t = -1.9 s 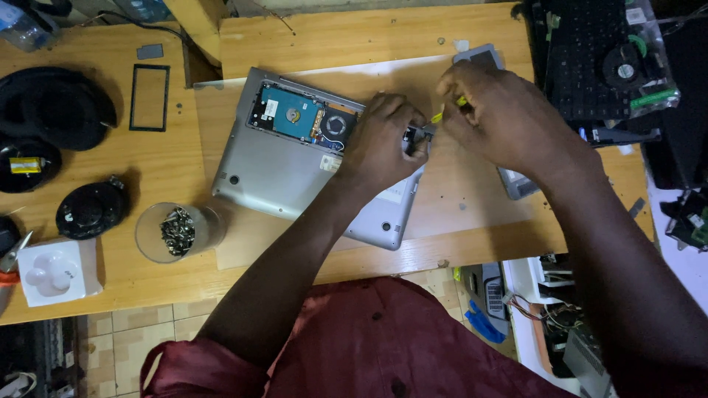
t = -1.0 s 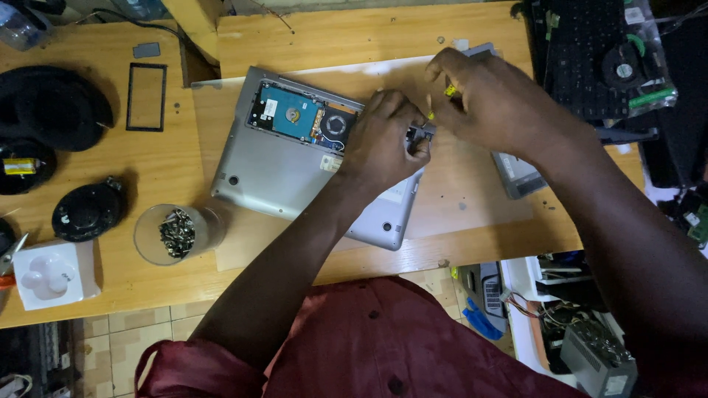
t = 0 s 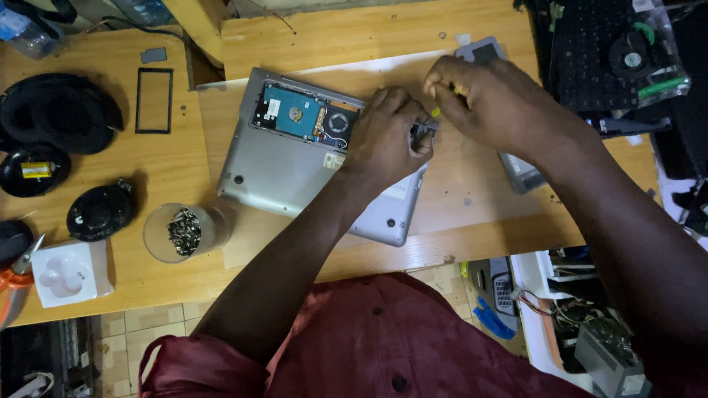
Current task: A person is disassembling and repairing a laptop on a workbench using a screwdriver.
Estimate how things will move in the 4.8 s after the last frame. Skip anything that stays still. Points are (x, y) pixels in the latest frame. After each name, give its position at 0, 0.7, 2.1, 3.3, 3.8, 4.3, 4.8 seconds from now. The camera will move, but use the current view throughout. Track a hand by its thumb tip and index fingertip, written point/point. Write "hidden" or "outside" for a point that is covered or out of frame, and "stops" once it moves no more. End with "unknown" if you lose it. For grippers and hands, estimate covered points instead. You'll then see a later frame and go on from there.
yellow screwdriver: (442, 104) (445, 96) (454, 213) (154, 241) (161, 243) (156, 248) (151, 263)
silver laptop: (325, 156) (325, 156) (344, 159) (301, 172) stops
clear plastic cup of screws: (185, 231) (185, 231) (185, 231) (189, 244) stops
left hand: (426, 139)/(421, 118) (426, 139)/(421, 114) (302, 200)/(226, 169) (195, 251)/(130, 239) (195, 252)/(127, 240) (196, 253)/(130, 242) (197, 258)/(134, 242)
right hand: (439, 97)/(432, 90) (434, 96)/(432, 90) (457, 178)/(434, 173) (154, 237)/(155, 232) (163, 241)/(158, 235) (157, 246)/(155, 239) (156, 266)/(148, 257)

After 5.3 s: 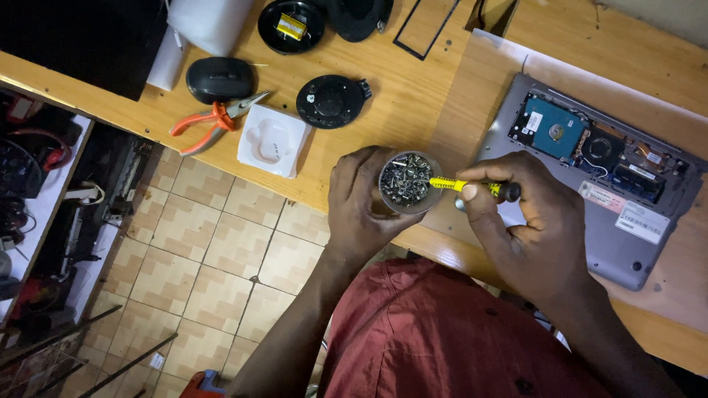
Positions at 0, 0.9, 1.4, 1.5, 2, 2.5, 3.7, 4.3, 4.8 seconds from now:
yellow screwdriver: (460, 186) (450, 183) (425, 193) (424, 190) (438, 182) (491, 167) (508, 178) (534, 189) (584, 233)
left hand: (432, 199)/(396, 156) (431, 200)/(394, 156) (428, 198)/(394, 155) (428, 198)/(394, 154) (427, 200)/(392, 155) (430, 210)/(373, 132) (415, 180)/(418, 160) (452, 187)/(455, 178) (515, 238)/(522, 227)
right hand: (473, 185)/(465, 178) (457, 187)/(451, 174) (428, 201)/(423, 184) (427, 199)/(421, 183) (445, 187)/(440, 172) (506, 162)/(498, 158) (525, 172)/(516, 167) (560, 182)/(546, 180) (597, 233)/(585, 228)

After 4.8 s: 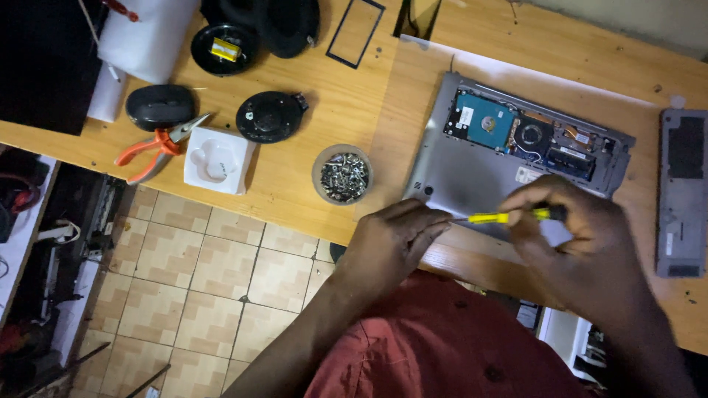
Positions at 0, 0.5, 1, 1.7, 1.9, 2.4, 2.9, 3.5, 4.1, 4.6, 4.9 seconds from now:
yellow screwdriver: (503, 217) (451, 206) (440, 201) (434, 199) (432, 201) (419, 202) (415, 204) (419, 205) (427, 203) (448, 194) (410, 181)
left hand: (445, 229)/(452, 218) (418, 206)/(416, 205) (415, 205)/(410, 197) (414, 206)/(401, 197) (414, 205)/(403, 200) (410, 207)/(401, 201) (411, 207)/(399, 202) (413, 208)/(400, 208) (415, 212)/(402, 208) (384, 228)/(365, 230) (360, 210)/(305, 147)
right hand: (514, 215)/(504, 212) (463, 210)/(450, 201) (447, 205)/(437, 196) (444, 205)/(434, 194) (446, 213)/(429, 204) (444, 207)/(421, 190) (426, 207)/(413, 192) (427, 202)/(418, 192) (436, 212)/(418, 195) (453, 197)/(450, 183) (407, 183)/(405, 174)

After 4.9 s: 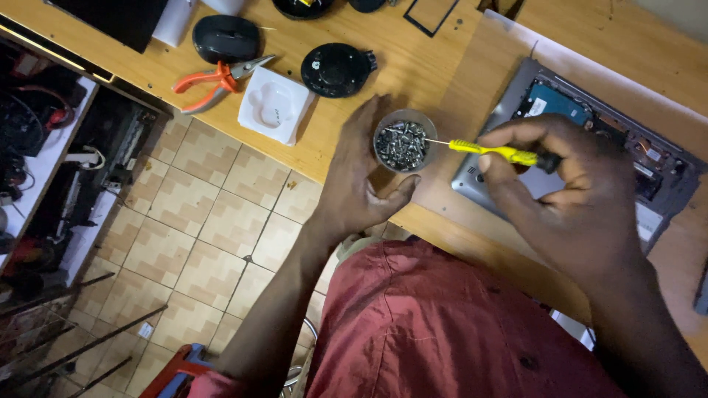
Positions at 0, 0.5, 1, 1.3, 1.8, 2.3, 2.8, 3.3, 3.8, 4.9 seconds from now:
yellow screwdriver: (496, 153) (445, 147) (437, 154) (453, 152) (489, 140) (487, 140) (484, 143) (531, 167) (670, 239) outside
left hand: (417, 180)/(379, 103) (421, 175)/(387, 107) (423, 171)/(391, 114) (422, 181)/(387, 106) (402, 157)/(406, 129) (398, 148)/(405, 138) (392, 142)/(391, 136) (438, 153)/(439, 149) (565, 194)/(578, 190) outside
right hand: (491, 154)/(492, 144) (441, 149)/(437, 140) (432, 157)/(426, 149) (448, 150)/(444, 144) (493, 132)/(492, 131) (489, 132)/(490, 132) (483, 137)/(488, 134) (538, 157)/(533, 159) (679, 229)/(673, 235) outside

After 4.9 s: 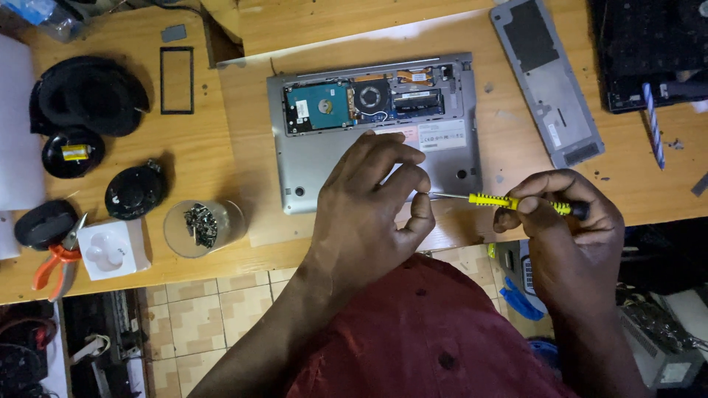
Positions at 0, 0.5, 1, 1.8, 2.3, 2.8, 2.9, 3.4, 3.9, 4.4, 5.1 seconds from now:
yellow screwdriver: (511, 202) (535, 209) (540, 210) (508, 224) (494, 219) (461, 206) (452, 203) (417, 183) (379, 162) (352, 145) (279, 50)
left hand: (416, 189)/(420, 187) (446, 194)/(450, 187) (450, 193)/(456, 189) (431, 221)/(436, 214) (414, 220)/(419, 214) (383, 212)/(385, 207) (373, 210)/(376, 206) (338, 194)/(338, 185) (312, 173)/(310, 169) (299, 154)/(296, 155) (258, 85)/(260, 78)
right hand: (523, 200)/(516, 196) (545, 206)/(540, 200) (548, 206)/(545, 203) (515, 225)/(512, 220) (498, 220)/(495, 217) (469, 208)/(465, 204) (459, 207)/(457, 203) (425, 188)/(419, 184) (380, 166)/(377, 157) (353, 147)/(347, 143) (281, 56)/(278, 41)

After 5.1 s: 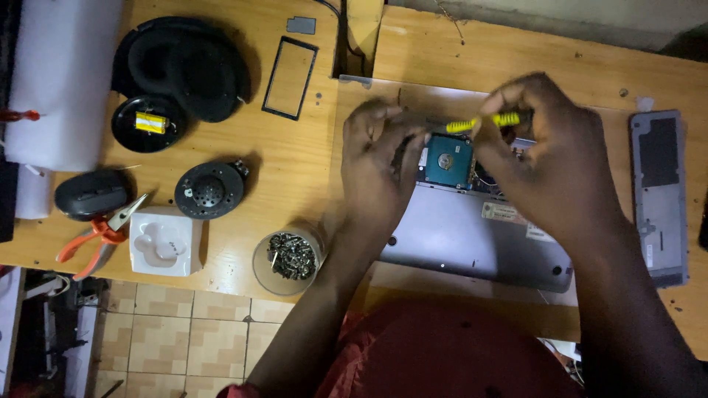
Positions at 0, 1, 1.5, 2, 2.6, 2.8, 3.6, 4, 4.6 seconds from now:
yellow screwdriver: (480, 123) (450, 99) (442, 105) (447, 103) (441, 99) (439, 100) (422, 99) (419, 107) (416, 119)
left hand: (419, 136)/(420, 128) (420, 137)/(411, 113) (419, 137)/(407, 112) (419, 137)/(410, 113) (420, 137)/(407, 111) (420, 137)/(406, 116) (420, 137)/(400, 106) (418, 140)/(403, 113) (418, 141)/(406, 119)
right hand: (478, 128)/(486, 115) (444, 108)/(447, 93) (438, 120)/(439, 96) (444, 116)/(444, 93) (432, 111)/(435, 94) (428, 99)/(435, 84) (414, 117)/(409, 79) (415, 95)/(418, 79) (420, 107)/(412, 81)

